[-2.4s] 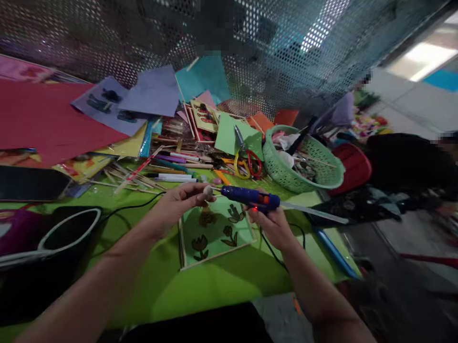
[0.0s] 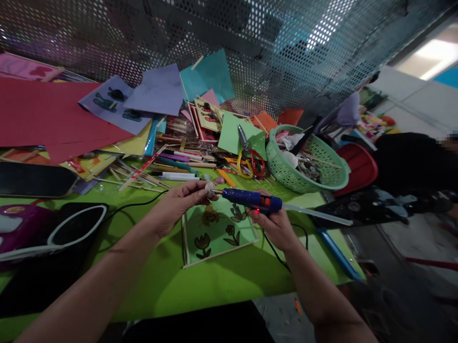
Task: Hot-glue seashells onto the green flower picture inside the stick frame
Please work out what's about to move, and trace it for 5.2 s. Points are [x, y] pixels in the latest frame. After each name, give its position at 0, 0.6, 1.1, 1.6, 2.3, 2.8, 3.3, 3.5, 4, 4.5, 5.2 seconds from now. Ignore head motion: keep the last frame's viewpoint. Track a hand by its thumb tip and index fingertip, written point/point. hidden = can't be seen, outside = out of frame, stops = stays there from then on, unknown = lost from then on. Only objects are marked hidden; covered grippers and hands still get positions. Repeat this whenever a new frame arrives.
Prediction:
blue hot glue gun: [253, 199] [254, 199] [257, 197] [305, 199] [297, 208] stops
pale round seashell: [210, 189] [211, 190] [210, 187] [213, 212] [203, 252] stops
left hand: [211, 190]/[214, 186] [214, 192]/[217, 187] [211, 190]/[213, 185] [221, 221]/[217, 209] [209, 257]/[209, 252] [209, 258]/[209, 251] [210, 258]/[209, 252] [209, 258]/[208, 253] [204, 260]/[207, 250] [208, 256]/[206, 254] [207, 258]/[204, 246]
right hand: [248, 210]/[247, 203] [250, 209]/[249, 203] [253, 209]/[250, 206] [308, 210]/[285, 211] [298, 220]/[282, 220] [300, 220]/[283, 221] [300, 220]/[283, 220] [300, 220]/[282, 220] [298, 221]/[284, 220] stops

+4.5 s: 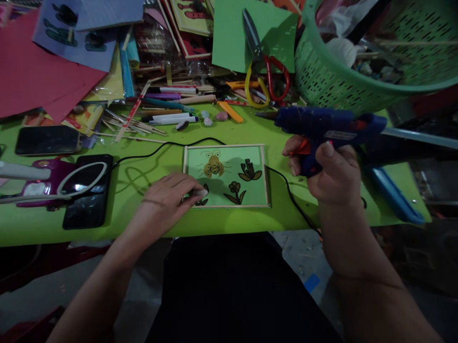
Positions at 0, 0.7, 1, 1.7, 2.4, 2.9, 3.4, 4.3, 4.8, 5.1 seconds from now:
blue hot glue gun: [328, 127] [325, 124] [304, 124] [285, 146] [292, 79] [293, 99] [318, 111] [294, 130] [290, 133] [288, 134]
left hand: [203, 195]/[203, 193] [202, 197]/[201, 187] [183, 171]/[191, 169] [178, 183]/[174, 182] [191, 169]/[190, 164] [192, 153]/[194, 152] [190, 133]/[192, 135] [185, 131]/[191, 134] [198, 148]/[196, 142] [192, 143]/[192, 145]
right hand: [321, 143]/[296, 147] [317, 143]/[294, 148] [305, 134]/[283, 147] [294, 152]/[277, 170] [292, 86]/[281, 107] [293, 113]/[281, 122] [307, 126]/[300, 128] [296, 139]/[301, 133] [299, 139]/[305, 138] [291, 152]/[304, 138]

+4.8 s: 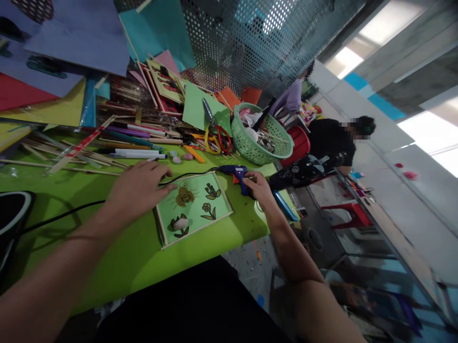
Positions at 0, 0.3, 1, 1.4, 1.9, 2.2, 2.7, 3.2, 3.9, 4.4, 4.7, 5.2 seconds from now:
dark seashell: [150, 162] [150, 162] [150, 162] [150, 162] [150, 162] [150, 162] [150, 162] [150, 162] [195, 166] [208, 178] [203, 166] [196, 164]
left hand: [172, 182]/[168, 177] [165, 178]/[163, 180] [164, 170]/[164, 169] [160, 127]/[163, 125] [179, 141]/[177, 140] [159, 144]/[159, 143] [130, 117]/[135, 132] [153, 163]/[152, 162] [195, 167]/[197, 167] [209, 175]/[210, 180] [207, 170]/[203, 169] [200, 167]/[196, 166]
right hand: [242, 178]/[245, 177] [239, 186]/[244, 177] [240, 179]/[243, 170] [86, 275]/[64, 216] [139, 191]/[128, 163] [234, 155]/[232, 144] [257, 156]/[256, 150] [252, 161]/[253, 153] [223, 176]/[219, 166] [210, 184]/[209, 173] [208, 173]/[211, 169] [197, 171]/[202, 178]

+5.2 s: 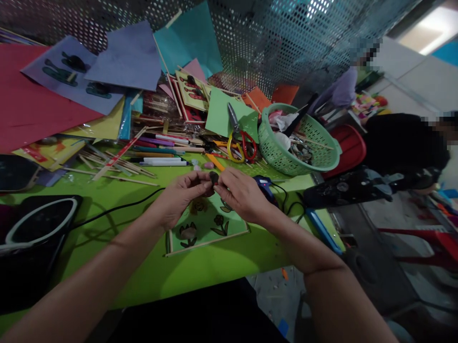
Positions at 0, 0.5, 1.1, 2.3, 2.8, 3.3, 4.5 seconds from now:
left hand: [217, 184]/[214, 179] [221, 188]/[217, 182] [223, 189]/[218, 185] stops
right hand: [214, 186]/[220, 192] [216, 190]/[222, 194] [219, 192]/[224, 196] [220, 190]/[224, 197] [220, 190]/[224, 197] [219, 189]/[225, 197] [223, 188]/[229, 196]

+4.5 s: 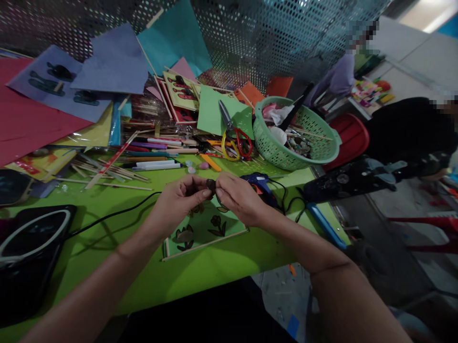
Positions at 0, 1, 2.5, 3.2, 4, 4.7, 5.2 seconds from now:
right hand: [216, 189]/[222, 197] [215, 190]/[223, 196] [213, 190]/[222, 196] [210, 191]/[217, 194] [210, 193]/[216, 197] stops

